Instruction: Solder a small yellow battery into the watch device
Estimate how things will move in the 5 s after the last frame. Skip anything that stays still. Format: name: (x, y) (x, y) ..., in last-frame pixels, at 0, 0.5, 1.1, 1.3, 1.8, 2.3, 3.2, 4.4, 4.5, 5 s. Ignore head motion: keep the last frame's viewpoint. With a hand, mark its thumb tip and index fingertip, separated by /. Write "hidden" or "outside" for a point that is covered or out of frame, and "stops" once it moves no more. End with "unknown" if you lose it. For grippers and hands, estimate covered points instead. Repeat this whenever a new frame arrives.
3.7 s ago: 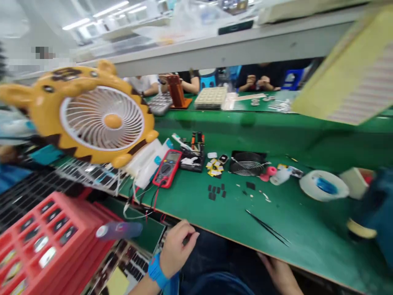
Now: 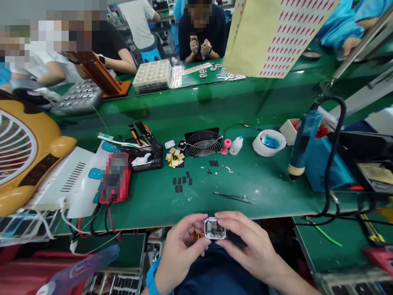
open smartwatch body: (215, 229) (206, 211) stops
black tweezers: (235, 197) (235, 197) (228, 194) (247, 194) (224, 211) (227, 210) (229, 211) (231, 215) stops
left hand: (211, 238)/(208, 217) (194, 215)/(195, 216) (203, 216)/(205, 220) (203, 217)/(204, 221) (203, 217)/(202, 222) (204, 217)/(203, 221) (204, 217)/(202, 220) (204, 216)/(203, 219) stops
right hand: (220, 237)/(215, 225) (216, 210)/(213, 208) (232, 194)/(233, 200) (235, 199)/(236, 199) (214, 217)/(210, 220) stops

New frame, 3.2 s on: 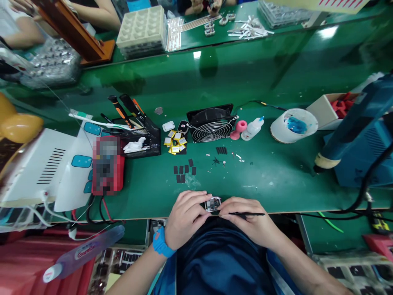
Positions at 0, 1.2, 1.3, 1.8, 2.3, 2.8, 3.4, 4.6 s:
black tweezers: (244, 214) (248, 219) (248, 219) (246, 219) (247, 236) (248, 228) (247, 218) (249, 226)
right hand: (222, 215)/(218, 219) (225, 217)/(218, 220) (225, 216)/(217, 220) (222, 216)/(216, 220) (225, 224)/(214, 223) (226, 220)/(217, 223) (227, 211)/(221, 212) (228, 212)/(217, 214)

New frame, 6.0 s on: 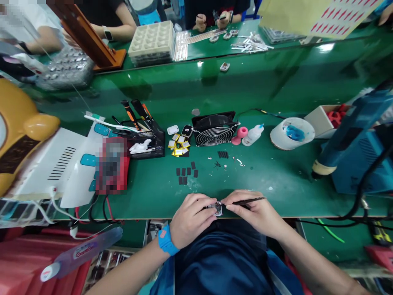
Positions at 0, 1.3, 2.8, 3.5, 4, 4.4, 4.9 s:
black tweezers: (244, 202) (244, 205) (244, 212) (248, 216) (249, 221) (245, 214) (242, 209)
right hand: (226, 204)/(222, 207) (226, 206)/(223, 209) (226, 209)/(220, 212) (231, 211)/(224, 213) (231, 214)/(224, 215) (227, 210)/(221, 214) (224, 207)/(222, 213)

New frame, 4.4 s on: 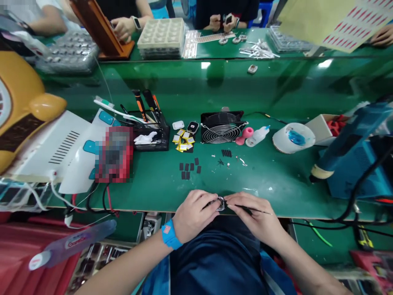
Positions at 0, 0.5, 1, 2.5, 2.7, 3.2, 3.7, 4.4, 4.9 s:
black tweezers: (247, 209) (245, 204) (243, 201) (254, 224) (253, 222) (252, 220) (251, 221) (252, 228) (252, 227)

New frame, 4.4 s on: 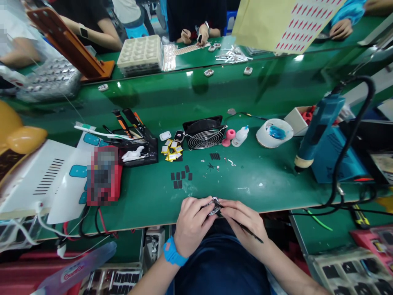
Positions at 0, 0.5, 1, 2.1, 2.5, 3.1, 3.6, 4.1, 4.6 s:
open smartwatch body: (215, 206) (215, 207) (216, 199) stops
black tweezers: (244, 229) (244, 228) (247, 216) (243, 210) (239, 210) (239, 215) stops
left hand: (214, 212)/(216, 205) (214, 212)/(215, 207) (215, 207)/(216, 203) (214, 209)/(201, 209) stops
right hand: (226, 214)/(217, 214) (225, 213)/(218, 214) (227, 206)/(221, 206) (223, 203)/(219, 204) (221, 203)/(217, 203) stops

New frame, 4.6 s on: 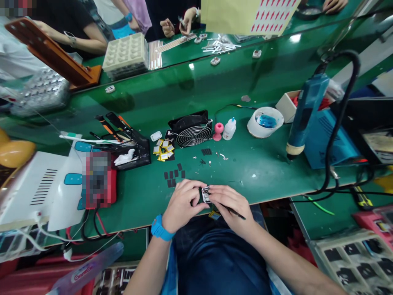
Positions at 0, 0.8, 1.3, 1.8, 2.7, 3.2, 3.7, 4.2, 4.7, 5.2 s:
open smartwatch body: (206, 195) (207, 195) (206, 195) (206, 195) (206, 196) (205, 197) (201, 193) (204, 193) (215, 201) (217, 201)
black tweezers: (229, 210) (229, 207) (230, 209) (230, 208) (231, 208) (231, 199) (227, 204) (231, 204) (248, 213) (248, 214)
left hand: (207, 205)/(192, 207) (207, 204)/(193, 206) (206, 203)/(192, 207) (206, 204)/(192, 207) (206, 205)/(192, 207) (204, 207)/(192, 208) (190, 196)/(198, 188) (194, 206)/(201, 189) (213, 205)/(216, 200) (214, 206)/(217, 201)
right hand: (213, 200)/(206, 201) (212, 200)/(207, 199) (212, 200)/(205, 199) (212, 200)/(205, 200) (212, 200)/(205, 200) (214, 200)/(211, 201) (213, 201)/(207, 203) (217, 201)/(212, 204) (225, 205)/(220, 207) (227, 206)/(220, 207)

